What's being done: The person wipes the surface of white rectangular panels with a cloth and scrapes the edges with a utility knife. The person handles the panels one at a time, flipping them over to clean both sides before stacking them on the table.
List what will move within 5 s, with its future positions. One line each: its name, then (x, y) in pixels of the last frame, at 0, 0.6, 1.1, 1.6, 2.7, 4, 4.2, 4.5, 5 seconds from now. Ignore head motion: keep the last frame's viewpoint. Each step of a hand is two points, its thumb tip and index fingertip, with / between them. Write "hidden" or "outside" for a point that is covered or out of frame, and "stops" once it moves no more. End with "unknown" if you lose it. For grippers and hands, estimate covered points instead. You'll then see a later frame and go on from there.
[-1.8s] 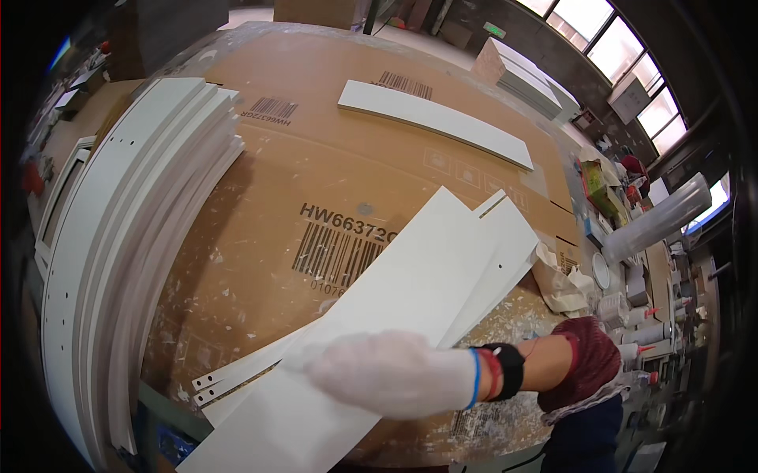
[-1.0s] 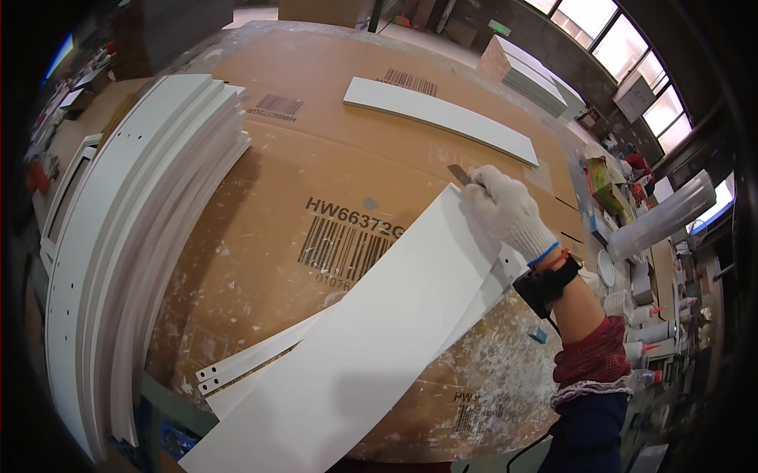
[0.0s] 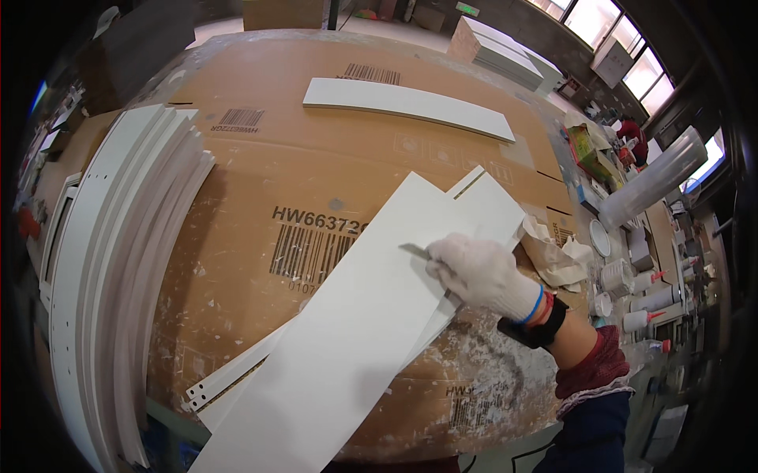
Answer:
white rectangular panel: (349, 313) (351, 307) (354, 321) (380, 333) (398, 336) (418, 338) stops
metal utility knife blade: (417, 252) (507, 184) (463, 367) (425, 296) (449, 436) hidden hidden hidden hidden
small blue sanding pad: (534, 318) (534, 318) (534, 318) hidden (535, 314) outside outside outside (476, 468)
left hand: outside outside outside/(298, 456) (368, 472)/(367, 456) (339, 457)/(352, 443) (415, 458)/(425, 432) (418, 446)/(429, 434) stops
right hand: (436, 263)/(439, 257) (510, 195)/(514, 193) (482, 367)/(483, 363) (447, 292)/(451, 291) (536, 320)/(558, 293) outside/(477, 464) outside/(470, 467) outside/(469, 466) outside/(489, 456)

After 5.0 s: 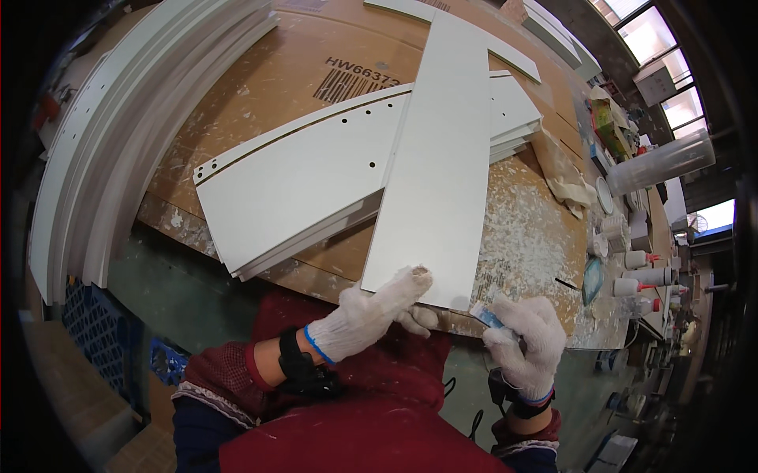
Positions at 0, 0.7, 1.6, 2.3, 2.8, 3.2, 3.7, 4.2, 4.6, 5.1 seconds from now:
white rectangular panel: (442, 151) (443, 150) (443, 140) (459, 133) (451, 145) (440, 135) (495, 169) (468, 196) (425, 166) (271, 127)
small blue sanding pad: (486, 316) (479, 316) (474, 279) (511, 246) (524, 234) hidden hidden hidden (518, 243) (518, 243)
left hand: (421, 279)/(433, 283) (419, 284)/(427, 272) (427, 288)/(429, 276) (447, 311)/(449, 299) (445, 298)/(449, 300) (439, 311)/(437, 286) (449, 334)/(448, 280) (312, 352)/(313, 304) (365, 345)/(362, 292) (148, 350)/(171, 273)
right hand: (482, 335)/(498, 305) (479, 332)/(491, 302) (486, 291)/(488, 261) (365, 329)/(351, 294) (525, 245)/(534, 225) (521, 245)/(541, 213) (530, 163)/(510, 153) (507, 229)/(492, 198) (470, 215)/(463, 173) (362, 219)/(339, 189)

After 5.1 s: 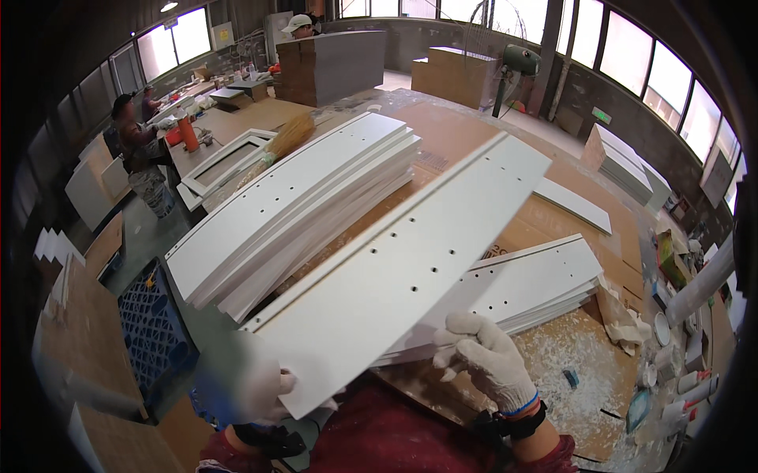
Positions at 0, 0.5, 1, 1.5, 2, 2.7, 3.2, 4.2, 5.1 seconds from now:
white rectangular panel: (397, 263) (262, 187) stops
white rectangular panel: (503, 290) (503, 290) (503, 290) (486, 291) (499, 283) (496, 282) (516, 264) (502, 275) (476, 305)
beige wiping cloth: (623, 319) (623, 319) (623, 319) (623, 319) (617, 310) (620, 233) (540, 247) (418, 304) (384, 302)
left hand: (282, 377)/(316, 340) (169, 248)/(186, 234) (92, 263)/(99, 261) (344, 315)/(340, 289) (334, 335)/(325, 297) (330, 347)/(304, 306) (357, 332)/(338, 301) (345, 329)/(336, 303) (391, 397)/(372, 353)
right hand: (463, 342)/(450, 323) (465, 359)/(454, 351) (502, 364)/(493, 355) (572, 368)/(569, 361) (610, 315)/(627, 294) (609, 257)/(611, 238) (523, 292)/(523, 264) (381, 365)/(365, 340) (369, 373)/(347, 343)

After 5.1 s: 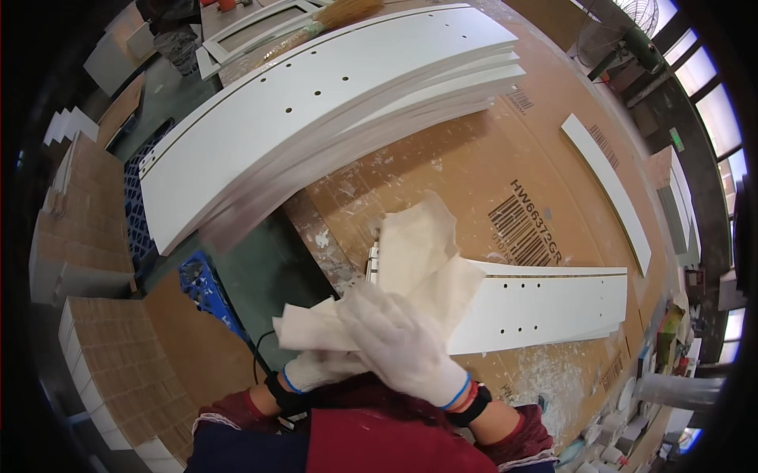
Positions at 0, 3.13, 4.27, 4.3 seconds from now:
white rectangular panel: (503, 307) (476, 256) (473, 287) (467, 285)
beige wiping cloth: (409, 272) (583, 342) (623, 249) (608, 237)
left hand: (377, 360)/(374, 311) (274, 284)/(292, 270) (299, 332)/(303, 318) (299, 333)/(302, 319)
right hand: (364, 346)/(350, 308) (597, 352)/(598, 332) (607, 273)/(612, 263) (596, 266)/(603, 251)

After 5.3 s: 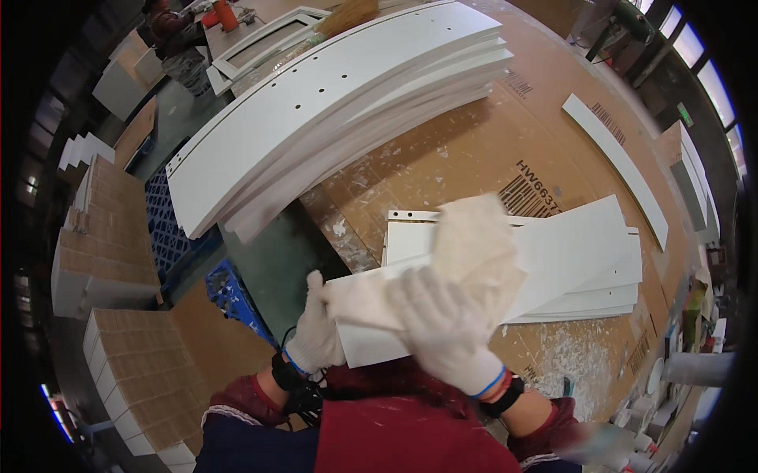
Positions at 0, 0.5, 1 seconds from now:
white rectangular panel: (527, 263) (476, 284) (490, 280)
beige wiping cloth: (456, 260) (530, 251) (315, 357)
left hand: (315, 273)/(377, 278) (322, 269)/(394, 277) (307, 280)/(367, 286)
right hand: (407, 324)/(397, 287) (555, 269)/(581, 236) (350, 364)/(330, 339)

